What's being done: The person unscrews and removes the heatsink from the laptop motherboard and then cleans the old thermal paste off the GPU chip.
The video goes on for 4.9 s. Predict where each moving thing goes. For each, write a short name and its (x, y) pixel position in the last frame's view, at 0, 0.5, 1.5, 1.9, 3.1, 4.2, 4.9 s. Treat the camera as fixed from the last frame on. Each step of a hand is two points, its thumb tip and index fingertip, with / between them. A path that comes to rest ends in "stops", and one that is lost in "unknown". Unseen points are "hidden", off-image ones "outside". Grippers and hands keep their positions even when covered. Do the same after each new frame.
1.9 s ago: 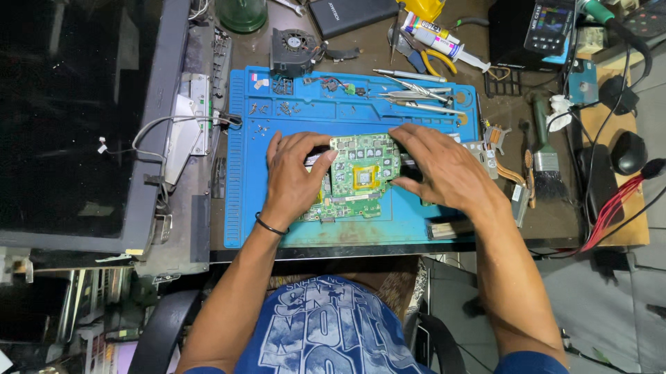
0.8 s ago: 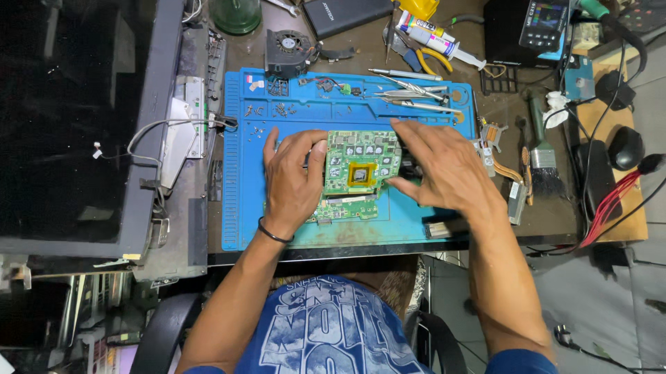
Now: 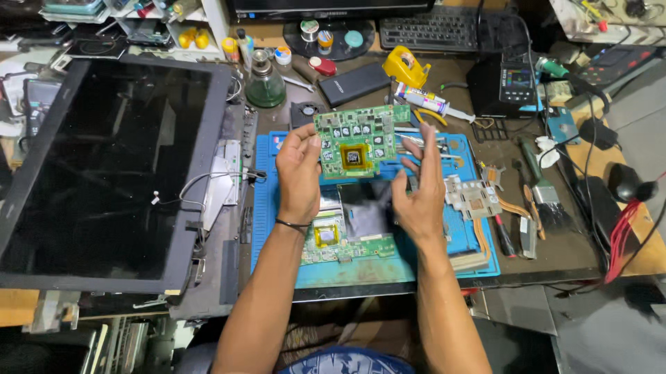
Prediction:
small green graphics card: (356, 142) (358, 126) (357, 139) (357, 138) (359, 140) (340, 145) (347, 151)
left hand: (316, 141)/(317, 129) (319, 122)/(318, 109) (319, 132)/(319, 116) (319, 129)/(319, 114) (322, 132)/(322, 117) (301, 129)/(338, 118) (301, 129)/(350, 122)
right hand: (404, 170)/(434, 129) (399, 149)/(397, 128) (401, 148)/(396, 143) (397, 147)/(392, 144) (400, 149)/(394, 145) (388, 151)/(392, 136) (546, 161)/(546, 150)

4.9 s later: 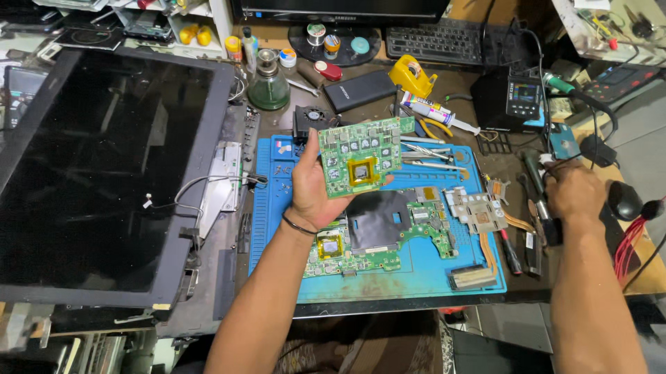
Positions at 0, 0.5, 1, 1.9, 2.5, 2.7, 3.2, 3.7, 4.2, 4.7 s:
small green graphics card: (360, 157) (356, 153) (344, 145) (358, 151) (357, 152) (364, 153) (362, 156) stops
crumpled white tissue: (547, 164) (494, 162) (403, 157) (359, 173) (357, 174) (366, 167) (422, 160) (425, 163) (356, 172) (357, 172)
left hand: (313, 131)/(365, 127) (307, 130)/(361, 120) (287, 124)/(347, 106) (317, 135)/(364, 112) (316, 137)/(360, 113) (325, 139)/(362, 112) (310, 134)/(352, 109) (300, 132)/(347, 109) (309, 135)/(357, 111) (313, 137)/(361, 113)

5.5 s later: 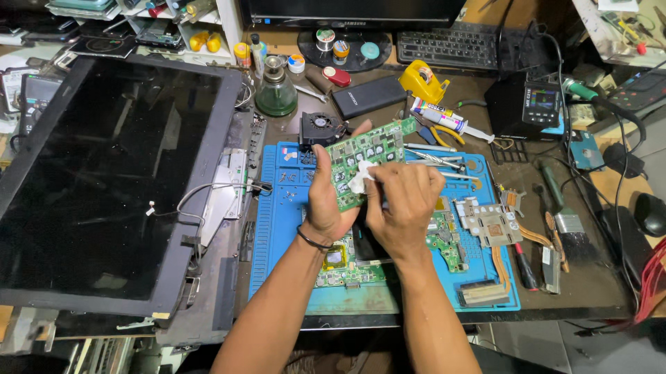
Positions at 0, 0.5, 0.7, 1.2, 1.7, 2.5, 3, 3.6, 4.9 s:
crumpled white tissue: (361, 177) (433, 174) (416, 178) (413, 180) (410, 180) (409, 181) (408, 181) (407, 181) (371, 182)
left hand: (313, 144)/(366, 119) (297, 139)/(351, 114) (298, 139)/(350, 115) (297, 137)/(353, 118) (297, 137)/(354, 119) (299, 138)/(354, 120) (299, 137)/(354, 119) (300, 138)/(355, 119) (317, 144)/(368, 118)
right hand: (367, 173)/(368, 173) (436, 175)/(431, 168) (422, 180)/(417, 176) (416, 182)/(414, 177) (412, 180)/(410, 177) (411, 181)/(408, 179) (411, 182)/(408, 178) (411, 181)/(407, 178) (379, 179)/(379, 175)

